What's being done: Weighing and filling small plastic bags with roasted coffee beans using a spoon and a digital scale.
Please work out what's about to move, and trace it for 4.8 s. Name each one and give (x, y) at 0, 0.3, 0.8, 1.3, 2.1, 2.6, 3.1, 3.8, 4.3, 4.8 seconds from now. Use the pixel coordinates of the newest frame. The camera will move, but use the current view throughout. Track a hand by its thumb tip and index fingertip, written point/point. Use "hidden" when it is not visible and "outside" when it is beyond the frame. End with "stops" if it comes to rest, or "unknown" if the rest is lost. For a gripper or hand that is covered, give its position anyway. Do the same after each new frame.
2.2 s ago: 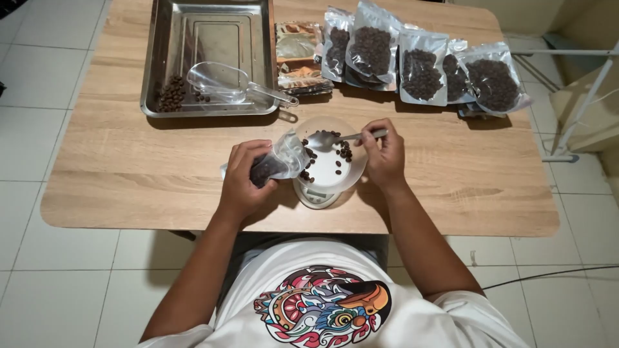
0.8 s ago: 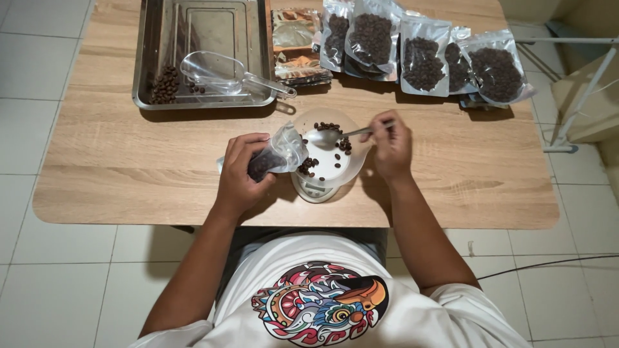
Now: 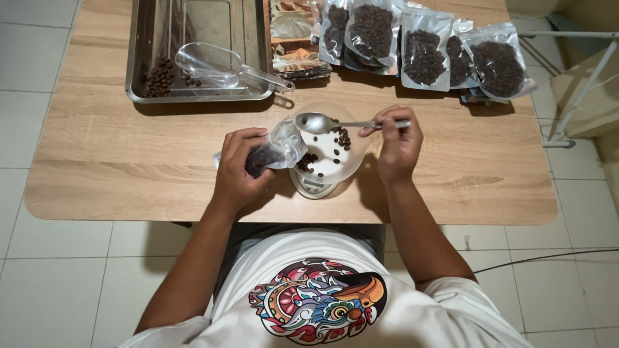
metal spoon: (348, 124) (344, 125) (339, 133) (357, 114) (345, 140) (349, 125) (360, 120) (345, 135) (342, 124) (356, 131)
right hand: (390, 118)/(380, 122) (378, 132)/(368, 130) (362, 124)/(354, 122) (395, 110)/(386, 108) (373, 136)/(363, 133) (392, 126)/(383, 126) (397, 123)/(385, 123) (377, 127)/(365, 124) (380, 129)/(367, 125) (384, 132)/(379, 118)

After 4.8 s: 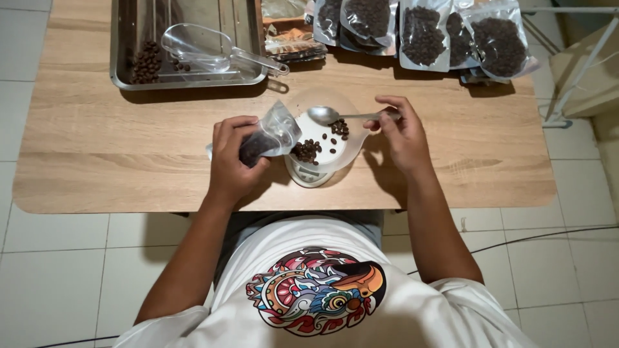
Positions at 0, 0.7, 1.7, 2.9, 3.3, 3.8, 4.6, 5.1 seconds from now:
clear-front foil pouch of coffee beans: (263, 137) (216, 139) (216, 139) (216, 139) (216, 139) (216, 139) (234, 130) (242, 131)
metal spoon: (353, 116) (341, 110) (341, 110) (341, 110) (341, 110) (341, 110) (336, 118) (365, 117)
translucent plastic weighing bowl: (321, 131) (321, 131) (324, 125) stops
small white digital scale: (308, 171) (308, 171) (322, 168) (322, 161) stops
left hand: (265, 155)/(260, 132) (278, 162)/(266, 149) (305, 169)/(304, 142) (305, 161)/(304, 134) (304, 160)/(303, 133) (274, 143)/(238, 76) (242, 151)/(224, 94) (245, 151)/(223, 96)
right hand: (382, 116)/(377, 102) (321, 190)/(353, 143) (354, 167)/(373, 107) (356, 137)/(364, 102) (356, 131)/(363, 99) (370, 108)/(384, 79) (348, 118)/(350, 104) (372, 128)/(365, 126)

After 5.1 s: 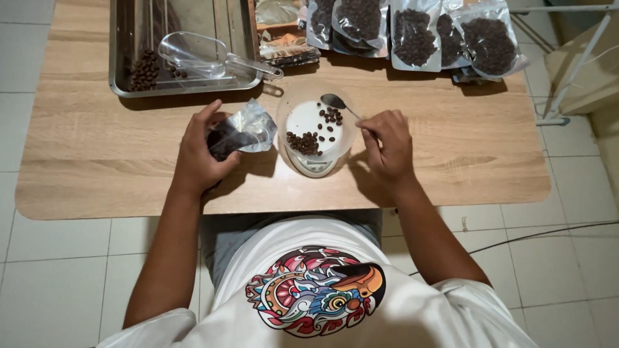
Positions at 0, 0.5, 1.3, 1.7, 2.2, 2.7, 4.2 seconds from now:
clear-front foil pouch of coffee beans: (237, 133) (235, 132) (236, 132) (236, 131) (236, 132) (242, 137) (251, 138)
metal spoon: (354, 115) (343, 128) (364, 118) (356, 142) (354, 135) (361, 116) (351, 118)
left hand: (241, 153)/(218, 101) (241, 152)/(216, 101) (240, 153)/(216, 101) (240, 152)/(217, 100) (241, 152)/(217, 101) (245, 158)/(226, 108) (261, 161)/(237, 112)
right hand: (365, 128)/(358, 126) (373, 131)/(358, 130) (375, 132)/(373, 129) (365, 161)/(367, 158) (385, 127)/(374, 137) (405, 100)/(392, 110) (391, 106)/(381, 112)

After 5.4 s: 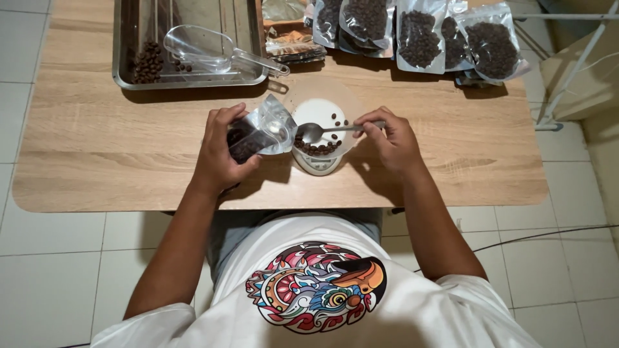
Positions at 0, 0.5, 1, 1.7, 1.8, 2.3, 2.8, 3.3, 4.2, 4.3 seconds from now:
metal spoon: (339, 129) (355, 112) (338, 105) (343, 133) (344, 136) (356, 110) (349, 101) (366, 106) (345, 122) (349, 121)
right hand: (363, 124)/(355, 124) (397, 102)/(385, 108) (382, 114)/(368, 112) (373, 125)/(362, 127) (374, 129)/(364, 131) (402, 97)/(388, 101) (398, 106)/(381, 104) (378, 107)/(377, 110) (339, 114)/(346, 112) (348, 101)/(351, 107)

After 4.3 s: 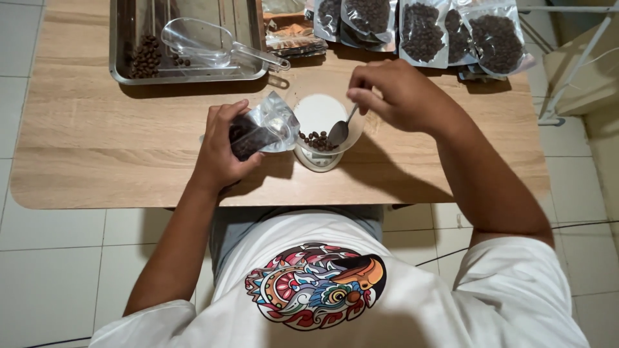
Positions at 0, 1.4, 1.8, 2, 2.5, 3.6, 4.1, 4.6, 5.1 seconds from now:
metal spoon: (350, 116) (321, 114) (348, 93) (335, 111) (347, 131) (350, 95) (349, 132) (348, 109) (357, 92)
right hand: (349, 95)/(352, 101) (352, 121)/(341, 119) (378, 94)/(369, 94) (364, 110)/(356, 107) (384, 116)/(370, 117) (385, 97)/(375, 94) (385, 121)/(372, 123) (404, 92)/(385, 95) (409, 90)/(391, 90)

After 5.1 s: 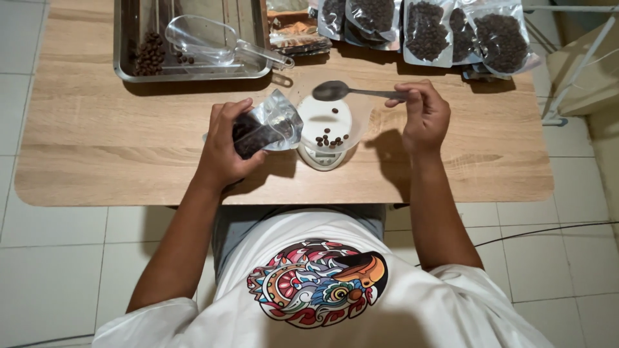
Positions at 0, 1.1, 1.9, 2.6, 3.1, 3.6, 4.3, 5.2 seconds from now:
clear-front foil pouch of coffee beans: (262, 127) (262, 127) (259, 125) (223, 117) (226, 117) (228, 118) (228, 117) (260, 126)
metal spoon: (362, 92) (363, 106) (375, 92) (375, 116) (365, 114) (352, 115) (366, 87) (369, 79)
left hand: (269, 151)/(249, 99) (270, 151)/(250, 100) (266, 152)/(244, 100) (233, 135)/(195, 89) (228, 135)/(199, 94) (231, 134)/(199, 95) (230, 135)/(200, 95) (260, 144)/(234, 102)
right hand: (414, 89)/(395, 89) (419, 83)/(400, 88) (408, 87)/(400, 87) (414, 90)/(403, 99) (371, 62)/(374, 83) (369, 64)/(367, 83) (405, 47)/(396, 61) (420, 58)/(408, 65)

